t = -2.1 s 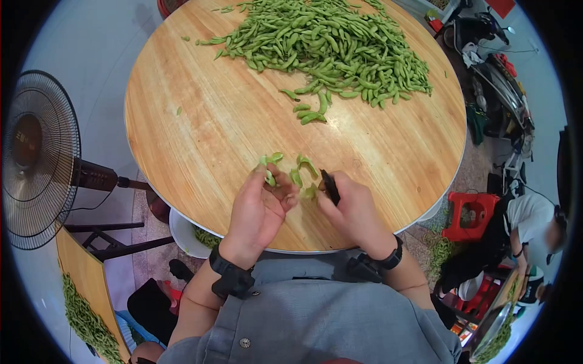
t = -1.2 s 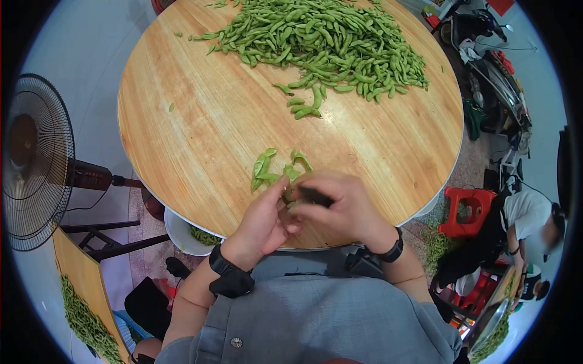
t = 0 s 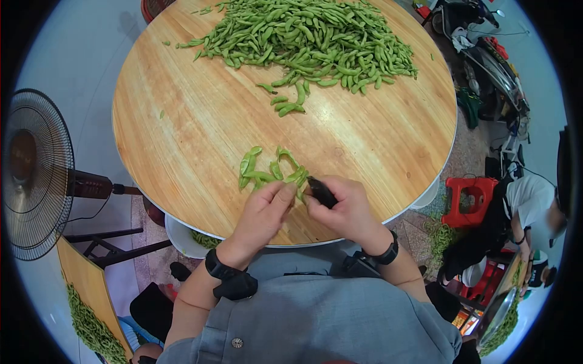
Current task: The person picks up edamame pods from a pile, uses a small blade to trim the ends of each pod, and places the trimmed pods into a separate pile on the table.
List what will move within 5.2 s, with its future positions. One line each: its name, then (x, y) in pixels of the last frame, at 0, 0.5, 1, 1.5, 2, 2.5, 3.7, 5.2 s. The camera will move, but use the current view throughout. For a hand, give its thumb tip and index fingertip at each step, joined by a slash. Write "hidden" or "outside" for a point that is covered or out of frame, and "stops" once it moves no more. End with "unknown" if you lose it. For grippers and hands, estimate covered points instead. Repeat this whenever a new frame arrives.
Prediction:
small black utility knife: (322, 193) (321, 188) (315, 199) (312, 203) (322, 188) (330, 182) (322, 184) (317, 186)
green edamame pod: (302, 191) (305, 198) (294, 201) (291, 202) (297, 197) (306, 197) (300, 196) (300, 205)
left hand: (294, 187)/(292, 196) (303, 198)/(300, 208) (289, 189)/(294, 202) (288, 185)/(289, 195) (291, 185)/(292, 194) (299, 192)/(299, 207) (292, 193)/(294, 205) (296, 195)/(297, 204)
right hand: (308, 198)/(311, 192) (309, 199)/(307, 198) (303, 210)/(300, 198) (303, 211)/(300, 198) (307, 199)/(303, 194) (313, 197)/(310, 190) (305, 198)/(304, 192) (307, 200)/(309, 201)

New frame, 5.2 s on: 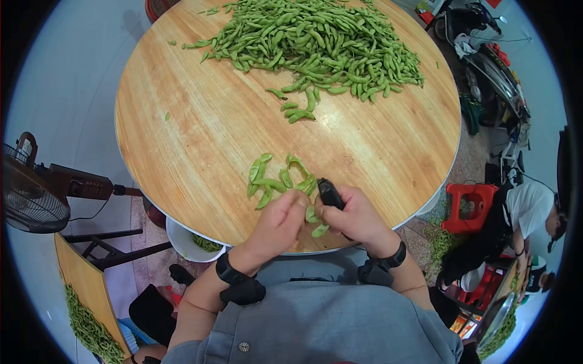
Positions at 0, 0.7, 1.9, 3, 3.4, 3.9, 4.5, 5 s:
small black utility knife: (330, 196) (276, 132) (344, 174) (329, 186) (341, 177) (342, 141) (336, 140) (327, 147)
green edamame pod: (292, 112) hidden (318, 185) (308, 185) (316, 190) (317, 152) (323, 154) (306, 162)
handful of shelled edamame beans: hidden (220, 221) hidden (283, 200) hidden hidden hidden (284, 162)
left hand: (309, 205)/(309, 213) (224, 205)/(225, 202) (315, 182)/(321, 193) (307, 190)/(304, 195) (307, 189)/(311, 203) (307, 153)/(311, 169) (317, 146)/(320, 164) (284, 140)/(294, 136)
right hand: (319, 210)/(321, 211) (260, 145)/(272, 138) (333, 185)/(329, 179) (328, 197)/(305, 178) (330, 184)/(322, 185) (330, 152)/(332, 160) (328, 154)/(331, 157) (319, 152)/(323, 155)

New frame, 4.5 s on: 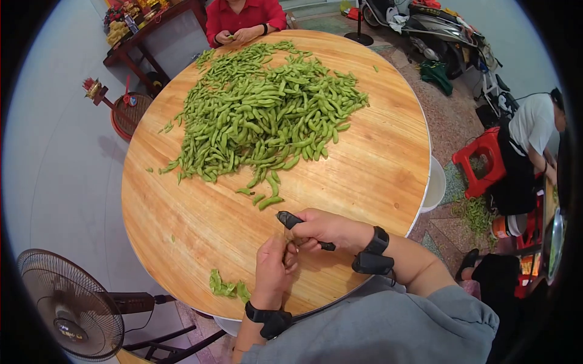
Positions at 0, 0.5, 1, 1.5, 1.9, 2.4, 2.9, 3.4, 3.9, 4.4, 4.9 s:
small black utility knife: (293, 222) (295, 224) (289, 211) (308, 248) (310, 256) (313, 266) (314, 250) (307, 253) (305, 251) (306, 248) (304, 258)
long green edamame pod: (270, 202) (270, 202) (275, 214) (291, 240) (293, 249) (293, 257) (296, 264) (297, 268) (297, 268) (304, 268) (299, 277)
left hand: (281, 233)/(291, 245) (257, 238)/(264, 230) (261, 236)/(269, 236) (290, 249)/(301, 253) (295, 260)/(301, 261) (290, 266)/(297, 277) (282, 267)/(296, 282) (284, 268)/(295, 286) (284, 267)/(292, 288) (288, 269)/(298, 274) (301, 286)/(300, 286)
right hand: (292, 236)/(295, 237) (290, 232)/(296, 231) (283, 224)/(291, 213) (308, 254)/(297, 246) (310, 265)/(297, 248) (308, 267)/(289, 257) (304, 258)/(301, 260) (302, 265)/(303, 265) (301, 264)/(299, 265) (299, 260)/(302, 264) (301, 273)/(303, 274)

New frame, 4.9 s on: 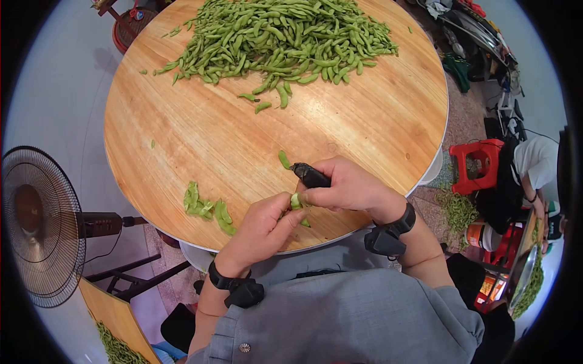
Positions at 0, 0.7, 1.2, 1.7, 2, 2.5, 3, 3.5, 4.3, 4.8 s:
small black utility knife: (312, 177) (306, 176) (327, 155) (326, 156) (317, 156) (309, 172) (305, 177) (320, 156) (302, 192) (320, 172)
long green edamame pod: (297, 203) (289, 198) (303, 182) (300, 181) (289, 179) (291, 195) (295, 202) (296, 158) (294, 165) (294, 165)
handful of shelled edamame beans: hidden hidden hidden hidden hidden hidden hidden (261, 204) (265, 212) (268, 216)
left hand: (300, 213)/(297, 213) (297, 196)/(299, 204) (275, 181)/(286, 185) (264, 179)/(277, 175) (269, 182)/(279, 185) (281, 194)/(295, 211) (289, 193)/(296, 210) (247, 176)/(276, 177) (283, 195)/(286, 199) (267, 192)/(275, 204)
right hand: (306, 195)/(306, 198) (298, 193)/(299, 198) (315, 169)/(315, 171) (313, 165)/(313, 168) (303, 163)/(303, 166) (297, 175)/(299, 185) (293, 189)/(301, 198) (309, 160)/(318, 149) (300, 198)/(304, 191) (312, 184)/(318, 175)

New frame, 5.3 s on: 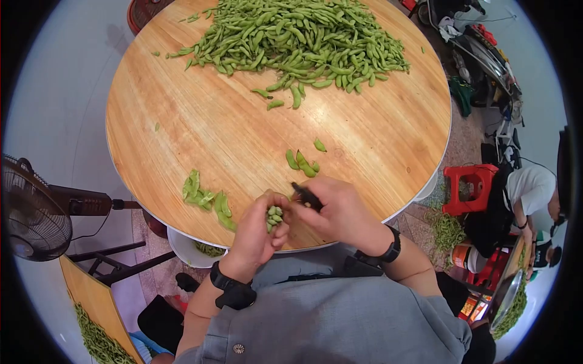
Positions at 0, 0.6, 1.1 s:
small black utility knife: (308, 197) (242, 152) (296, 165)
long green edamame pod: (305, 165) (223, 178) hidden
short green edamame pod: (275, 104) (275, 104) (275, 179)
handful of shelled edamame beans: (274, 217) (238, 224) (252, 213)
left hand: (272, 193)/(285, 205) (237, 199)/(248, 206) (252, 188)/(265, 199)
right hand: (297, 207)/(303, 196) (240, 161)/(247, 161) (287, 176)/(290, 166)

